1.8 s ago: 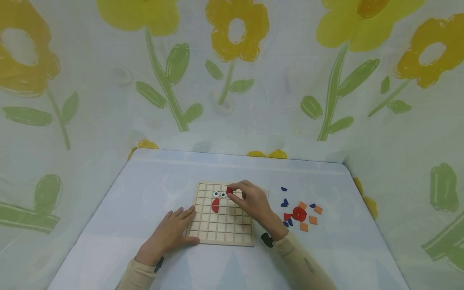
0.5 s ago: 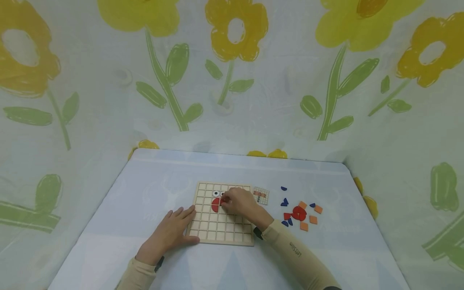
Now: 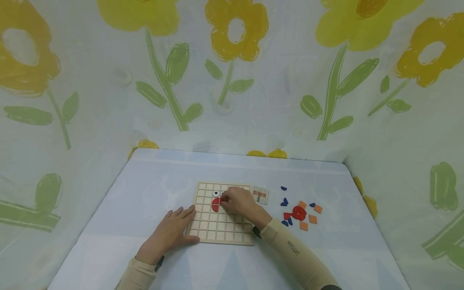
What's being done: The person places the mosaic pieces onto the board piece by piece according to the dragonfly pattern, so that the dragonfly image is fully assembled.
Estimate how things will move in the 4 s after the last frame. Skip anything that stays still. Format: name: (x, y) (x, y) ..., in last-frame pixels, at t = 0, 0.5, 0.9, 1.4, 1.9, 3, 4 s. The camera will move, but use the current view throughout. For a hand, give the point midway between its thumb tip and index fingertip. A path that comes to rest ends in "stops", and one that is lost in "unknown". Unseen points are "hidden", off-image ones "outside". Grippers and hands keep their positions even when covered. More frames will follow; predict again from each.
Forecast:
red quarter-circle mosaic piece: (287, 215) (287, 215) (287, 215) (287, 215) hidden (286, 215) (273, 215)
right hand: (219, 202) (219, 203) (219, 204) (225, 200) (253, 197) (282, 218) (271, 219)

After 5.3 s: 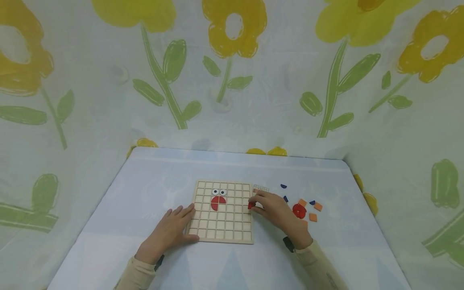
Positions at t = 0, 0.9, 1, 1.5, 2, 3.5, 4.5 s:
red quarter-circle mosaic piece: (251, 205) (223, 205) stops
right hand: (249, 209) (219, 209) (219, 210) (218, 210) (220, 211) (281, 195) (318, 209)

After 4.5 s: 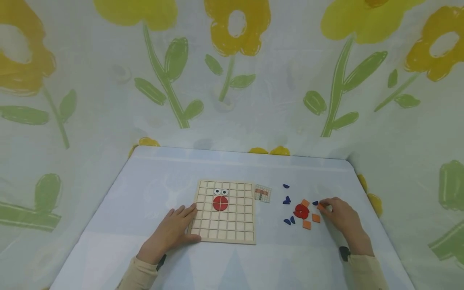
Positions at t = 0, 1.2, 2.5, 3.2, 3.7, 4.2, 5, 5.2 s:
orange square mosaic piece: (320, 207) (298, 194) (239, 200) (234, 199) stops
right hand: (321, 210) (297, 198) (236, 202) (229, 202) (229, 203) (229, 203) (256, 195) (268, 195)

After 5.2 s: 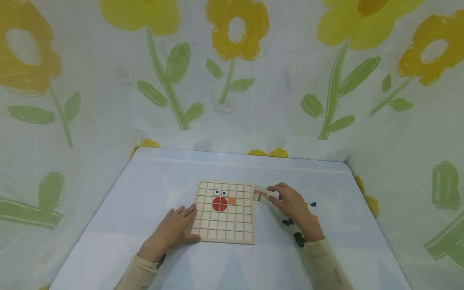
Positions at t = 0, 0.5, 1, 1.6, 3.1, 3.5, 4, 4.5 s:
orange square mosaic piece: (304, 203) (304, 203) (304, 203) (303, 202) (300, 198) (291, 196) (281, 199) (264, 197)
right hand: (267, 195) (300, 202) (304, 205) (303, 205) (299, 200) (291, 199) (281, 202) (263, 199)

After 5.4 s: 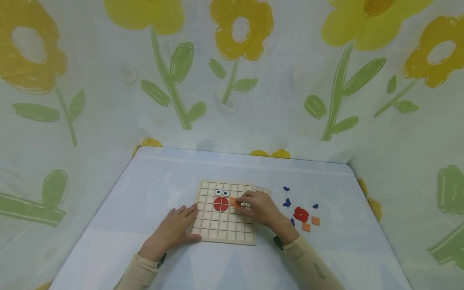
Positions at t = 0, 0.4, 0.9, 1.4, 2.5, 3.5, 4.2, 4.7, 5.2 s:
right hand: (234, 207) (231, 211) (230, 211) (230, 211) (235, 207) (302, 203) (315, 220) stops

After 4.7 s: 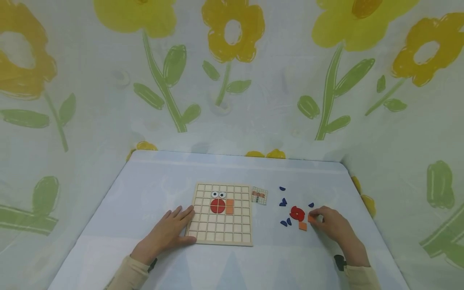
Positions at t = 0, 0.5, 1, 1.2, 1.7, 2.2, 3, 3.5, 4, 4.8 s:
orange square mosaic piece: (311, 218) (311, 218) (311, 218) (311, 217) (309, 212) (295, 209) (256, 202) (237, 197) (216, 191) (205, 197)
right hand: (310, 221) (311, 221) (311, 221) (311, 220) (308, 216) (295, 212) (254, 205) (235, 200) (214, 194) (202, 200)

